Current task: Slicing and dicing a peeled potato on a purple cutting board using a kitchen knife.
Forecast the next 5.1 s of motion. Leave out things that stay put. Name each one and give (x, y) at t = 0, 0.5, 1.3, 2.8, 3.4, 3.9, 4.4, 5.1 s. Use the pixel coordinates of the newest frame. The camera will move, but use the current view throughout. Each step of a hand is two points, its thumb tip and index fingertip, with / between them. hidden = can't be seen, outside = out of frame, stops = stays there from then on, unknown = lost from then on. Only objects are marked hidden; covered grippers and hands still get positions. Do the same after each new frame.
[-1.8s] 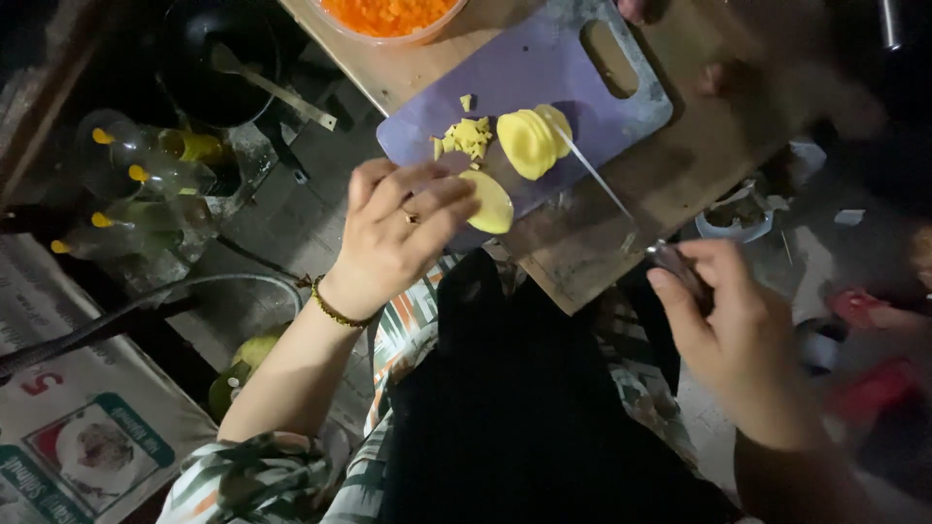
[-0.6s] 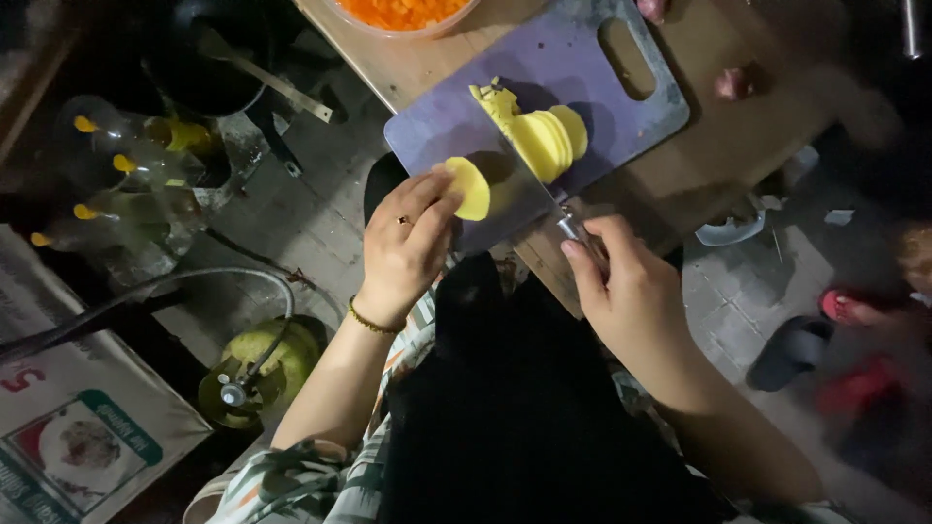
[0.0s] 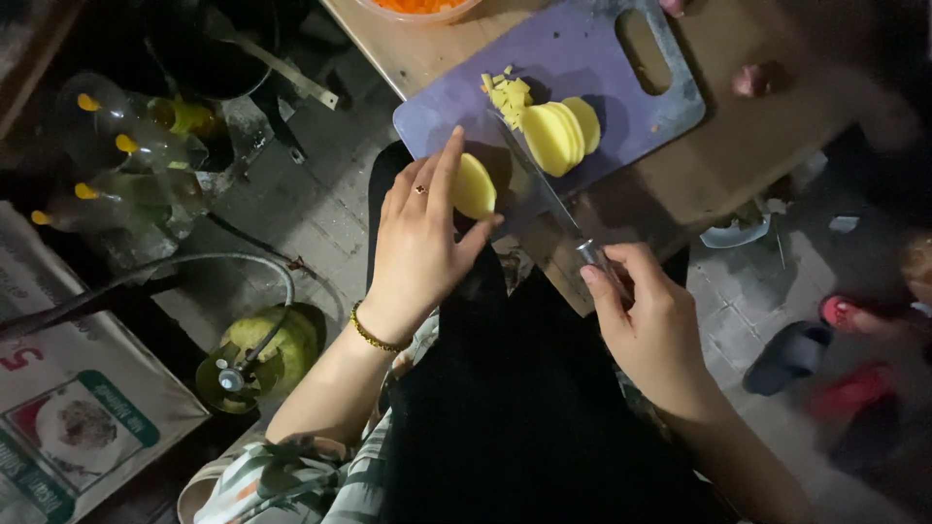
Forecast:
kitchen knife: (568, 221) (573, 219) (563, 228) (563, 237) (561, 239) (559, 231) (556, 235) (550, 244)
small stack of potato slices: (472, 186) (472, 197) (485, 176) (485, 181) (490, 178) stops
left hand: (495, 216)/(456, 129) (486, 232)/(475, 162) (519, 232)/(454, 131) (507, 216)/(452, 158) (504, 212)/(462, 155) (513, 216)/(450, 146) (518, 211)/(465, 155) (521, 208)/(503, 193)
right hand: (583, 276)/(603, 257) (590, 273)/(611, 260) (579, 285)/(600, 265) (580, 290)/(604, 272) (578, 296)/(599, 276) (573, 289)/(596, 268) (569, 297)/(587, 279) (565, 309)/(589, 289)

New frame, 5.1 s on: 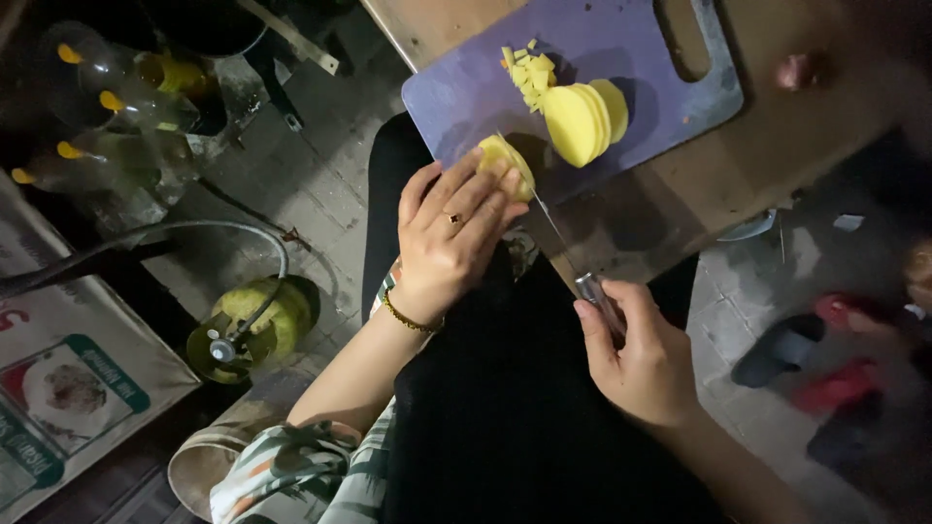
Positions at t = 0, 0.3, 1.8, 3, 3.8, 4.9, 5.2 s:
kitchen knife: (561, 242) (557, 242) (550, 226) (547, 233) (549, 234) (542, 228) (543, 241)
left hand: (534, 204)/(517, 188) (529, 196)/(514, 194) (511, 214)/(510, 193) (505, 186)/(521, 162) (500, 209)/(500, 195) (508, 189)/(517, 186) (505, 197)/(493, 181)
right hand: (574, 310)/(600, 290) (571, 306)/(595, 288) (579, 284)/(589, 267) (565, 288)/(587, 269) (583, 298)/(594, 266) (559, 281)/(581, 266) (556, 293)/(581, 277)

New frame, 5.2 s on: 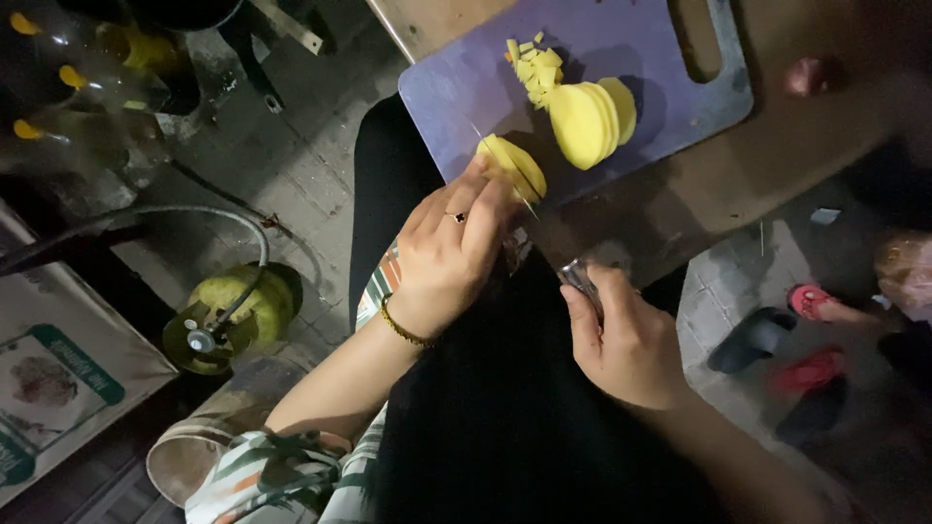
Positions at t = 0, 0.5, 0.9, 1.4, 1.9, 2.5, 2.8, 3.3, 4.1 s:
kitchen knife: (545, 234) (551, 240) (542, 234) (539, 221) (544, 228) (534, 224) (540, 216) (545, 211) (543, 226)
left hand: (514, 189)/(501, 172) (512, 183)/(503, 181) (498, 200)/(497, 185) (499, 195)/(509, 191) (500, 202)/(508, 195) (497, 202)/(508, 194) (492, 198)/(504, 185) (477, 197)/(498, 179) (504, 173)/(515, 135)
right hand: (557, 288)/(583, 272) (560, 293)/(583, 279) (572, 293)/(590, 261) (550, 270)/(575, 254) (553, 284)/(577, 271) (544, 270)/(575, 259) (553, 270)/(568, 261) (560, 266)/(580, 256) (565, 271)/(584, 248)

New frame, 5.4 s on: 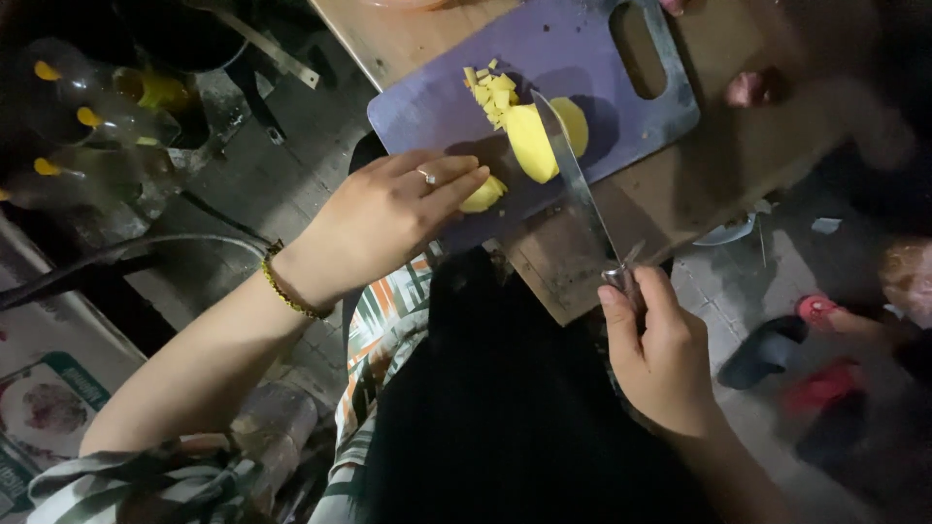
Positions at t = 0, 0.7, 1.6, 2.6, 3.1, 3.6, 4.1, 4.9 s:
kitchen knife: (593, 218) (572, 227) (534, 228) (538, 243) (534, 254) (527, 241) (526, 226) (511, 236)
small stack of potato slices: (479, 191) (475, 185) (447, 186) (477, 179) (486, 178) (493, 181) (474, 196) (485, 187)
left hand: (458, 205)/(483, 167) (468, 217)/(477, 158) (415, 229)/(394, 145) (475, 206)/(480, 186) (480, 211)/(483, 190) (481, 214)/(489, 192) (481, 219)/(482, 202) (474, 206)/(480, 187)
right hand: (608, 299)/(618, 280) (592, 308)/(604, 284) (540, 304)/(567, 269) (560, 321)/(578, 290) (553, 322)/(576, 292) (549, 303)/(567, 283) (533, 288)/(562, 269) (518, 296)/(553, 282)

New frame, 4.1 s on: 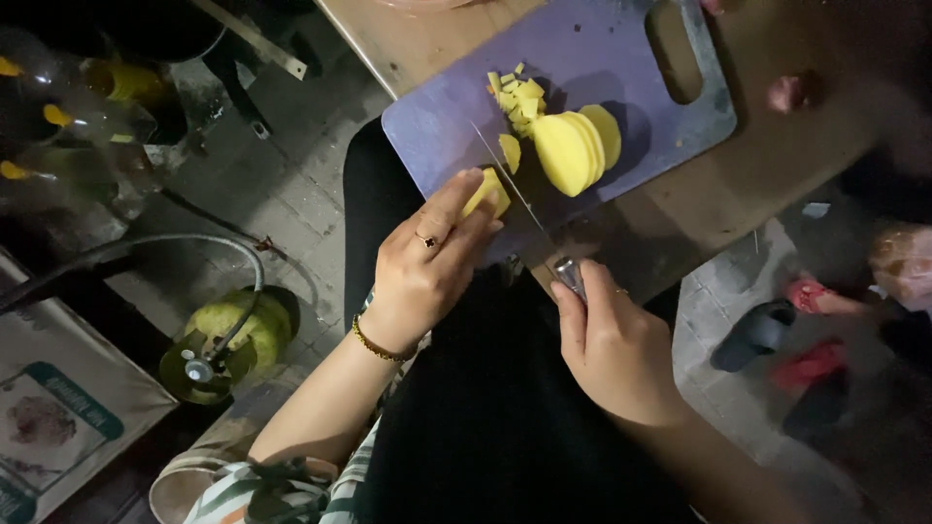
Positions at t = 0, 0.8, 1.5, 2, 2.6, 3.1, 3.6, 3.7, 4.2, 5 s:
kitchen knife: (537, 223) (522, 234) (529, 232) (525, 239) (540, 216) (529, 221) (532, 217) (533, 217) (537, 211) (543, 239)
small stack of potato slices: (486, 195) (501, 186) (481, 190) (485, 189) (486, 199) (464, 198) (468, 196) (467, 196) (464, 198) (478, 197)
left hand: (495, 219)/(496, 202) (488, 207)/(494, 187) (486, 206)/(486, 205) (487, 209)/(490, 201) (494, 208)/(501, 181) (478, 204)/(506, 172) (466, 216)/(515, 160) (466, 217)/(514, 160) (474, 214)/(492, 152) (480, 224)/(471, 187)
right hand: (548, 288)/(576, 266) (533, 296)/(567, 280) (545, 299)/(568, 280) (537, 297)/(568, 278) (556, 267)/(585, 247) (547, 274)/(577, 253) (548, 276)/(578, 253) (552, 275)/(582, 253) (571, 264)/(591, 238) (581, 301)/(590, 277)

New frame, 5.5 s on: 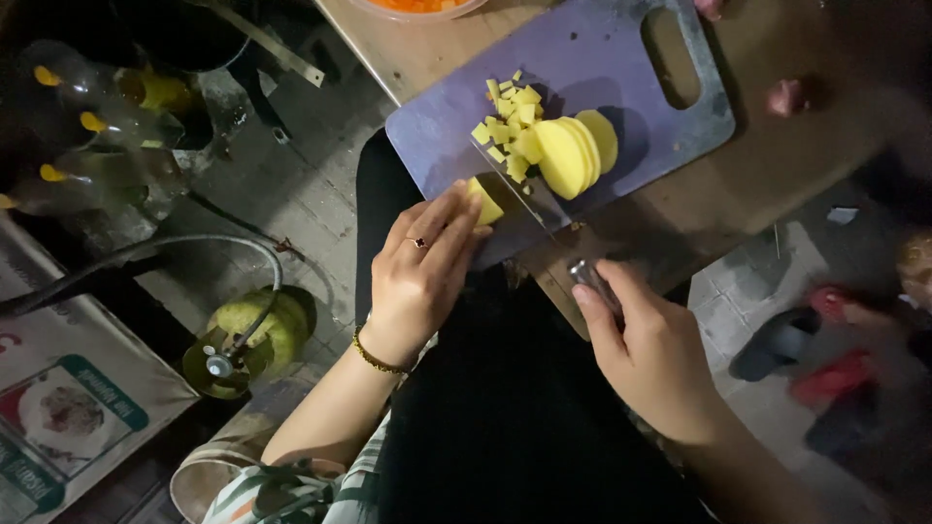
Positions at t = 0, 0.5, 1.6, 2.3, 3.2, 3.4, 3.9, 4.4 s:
kitchen knife: (548, 233) (538, 260) (545, 216) (555, 210) (571, 220) (565, 230) (534, 257) (536, 259)
left hand: (477, 231)/(476, 201) (482, 228)/(477, 198) (477, 213)/(477, 193) (517, 225)/(483, 179) (467, 185)/(452, 146) (477, 232)/(468, 199) (484, 209)/(478, 199) (481, 206)/(476, 201)
right hand: (582, 297)/(594, 270) (572, 329)/(585, 299) (559, 280)/(584, 255) (569, 274)/(599, 249) (595, 299)/(610, 254) (589, 316)/(586, 303) (561, 324)/(574, 297) (559, 325)/(575, 293)

